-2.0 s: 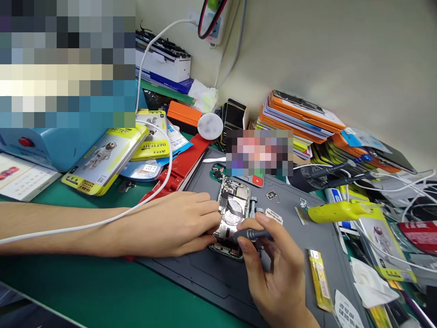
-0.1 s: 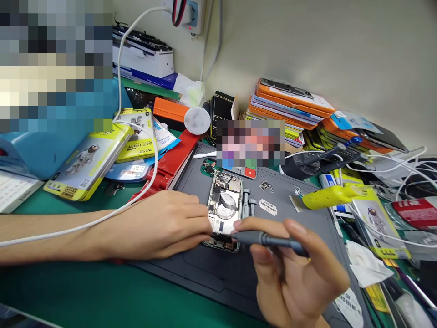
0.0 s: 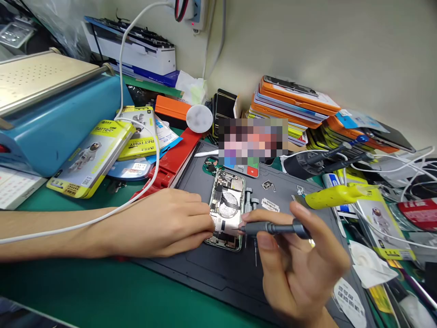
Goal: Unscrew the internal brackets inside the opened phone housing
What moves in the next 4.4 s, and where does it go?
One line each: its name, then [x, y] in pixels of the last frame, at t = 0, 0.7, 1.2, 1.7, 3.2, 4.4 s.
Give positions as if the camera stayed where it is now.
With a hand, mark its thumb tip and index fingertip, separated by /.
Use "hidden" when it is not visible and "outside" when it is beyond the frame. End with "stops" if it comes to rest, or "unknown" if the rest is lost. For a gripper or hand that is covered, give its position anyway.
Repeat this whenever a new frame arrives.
gray precision screwdriver: [272, 229] [249, 234] [240, 240] [240, 239] [264, 214] [260, 212]
left hand: [208, 231]/[206, 236] [205, 226]/[192, 236] [205, 227]/[193, 237] [205, 228]/[194, 236] [214, 222]/[218, 223] [211, 218]/[222, 221]
right hand: [257, 235]/[295, 208] [243, 239]/[250, 207] [234, 243]/[232, 224] [256, 244]/[242, 214] [264, 213]/[281, 195] [258, 211]/[276, 197]

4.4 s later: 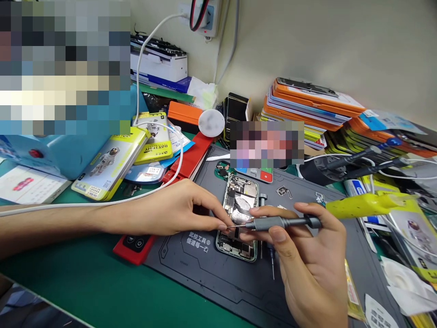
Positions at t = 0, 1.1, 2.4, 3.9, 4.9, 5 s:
gray precision screwdriver: [280, 223] [271, 220] [297, 234] [265, 233] [255, 237] [257, 236]
left hand: [225, 226]/[237, 230] [225, 233]/[236, 234] [225, 202]/[233, 209] [227, 210]/[227, 218] stops
right hand: [278, 222]/[298, 207] [273, 215]/[285, 198] [280, 232]/[313, 200] [259, 237]/[275, 200] [271, 249]/[267, 219] [277, 243]/[272, 215]

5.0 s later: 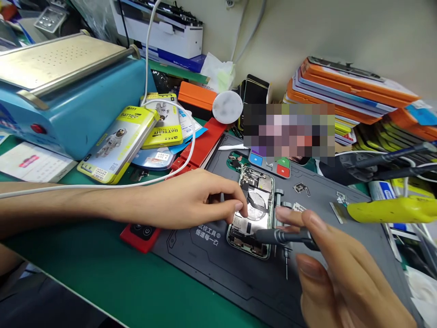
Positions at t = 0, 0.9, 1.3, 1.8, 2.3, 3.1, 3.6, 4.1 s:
gray precision screwdriver: [280, 237] [280, 243] [277, 244] [288, 241] [292, 242] [268, 242] [277, 242] [253, 254]
left hand: [244, 206]/[242, 216] [245, 210]/[242, 222] [244, 211]/[242, 223] [253, 189]/[239, 222] [247, 202]/[232, 223] [245, 203]/[233, 226] stops
right hand: [300, 245]/[310, 217] [304, 260]/[304, 229] [296, 258]/[291, 230] [271, 240]/[316, 216] [274, 249]/[319, 216] [255, 248]/[286, 229] [262, 247]/[296, 225] [255, 260]/[243, 256]

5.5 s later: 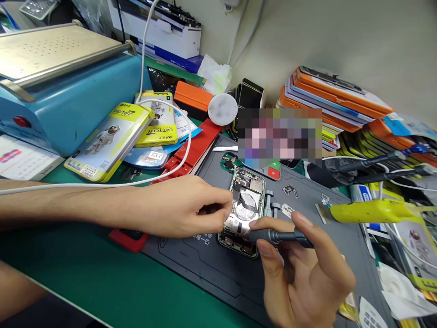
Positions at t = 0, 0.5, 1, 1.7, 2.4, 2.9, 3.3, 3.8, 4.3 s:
gray precision screwdriver: [274, 237] [262, 243] [270, 237] [311, 248] [283, 242] [279, 241] [271, 249] [292, 249] [331, 253]
left hand: [225, 216]/[208, 221] [224, 221]/[207, 222] [230, 225]/[233, 231] [229, 223]/[226, 231] [238, 201]/[211, 216] [236, 206]/[217, 218] [237, 210]/[231, 219] [228, 234]/[234, 239] [227, 233]/[232, 244]
right hand: [261, 241]/[291, 211] [252, 246]/[274, 231] [255, 248]/[292, 223] [283, 249]/[352, 230] [270, 248]/[293, 217] [269, 247]/[290, 218] [273, 270]/[276, 234] [274, 248]/[316, 221] [319, 250]/[380, 234]

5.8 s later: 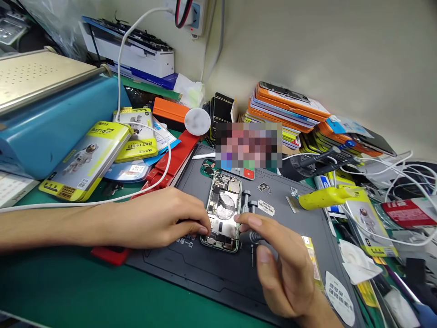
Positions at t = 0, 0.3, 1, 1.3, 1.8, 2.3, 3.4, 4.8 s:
gray precision screwdriver: [253, 237] [255, 236] [258, 226] [276, 223] [248, 229] [244, 227] [237, 229] [244, 226]
left hand: [204, 226]/[208, 239] [205, 226]/[209, 237] [201, 225]/[207, 234] [203, 228]/[208, 236] [204, 221]/[209, 225] [203, 219]/[209, 225] [206, 222]/[211, 230] [235, 274]/[234, 264]
right hand: [259, 246]/[245, 220] [260, 250]/[253, 218] [250, 232]/[262, 204] [268, 221]/[300, 195] [237, 229]/[252, 202] [233, 228]/[244, 203] [247, 236]/[243, 205] [253, 229]/[245, 202]

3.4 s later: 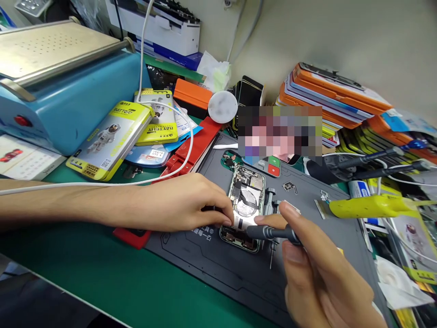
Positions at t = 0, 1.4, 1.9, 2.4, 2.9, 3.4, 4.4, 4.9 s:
gray precision screwdriver: [270, 233] [280, 231] [270, 236] [273, 240] [335, 248] [374, 249] [356, 236] [349, 229]
left hand: [228, 219]/[233, 228] [262, 281]/[257, 268] [248, 266]/[240, 272] [248, 263]/[238, 269] [253, 263]/[255, 274] [270, 234]/[271, 237] [278, 231]/[274, 232] [282, 236]/[282, 236]
right hand: [276, 241]/[288, 209] [287, 235]/[286, 205] [284, 250]/[276, 222] [278, 245]/[275, 222] [299, 243]/[392, 224] [356, 248]/outside [356, 241]/[430, 210] [351, 228]/[397, 199]

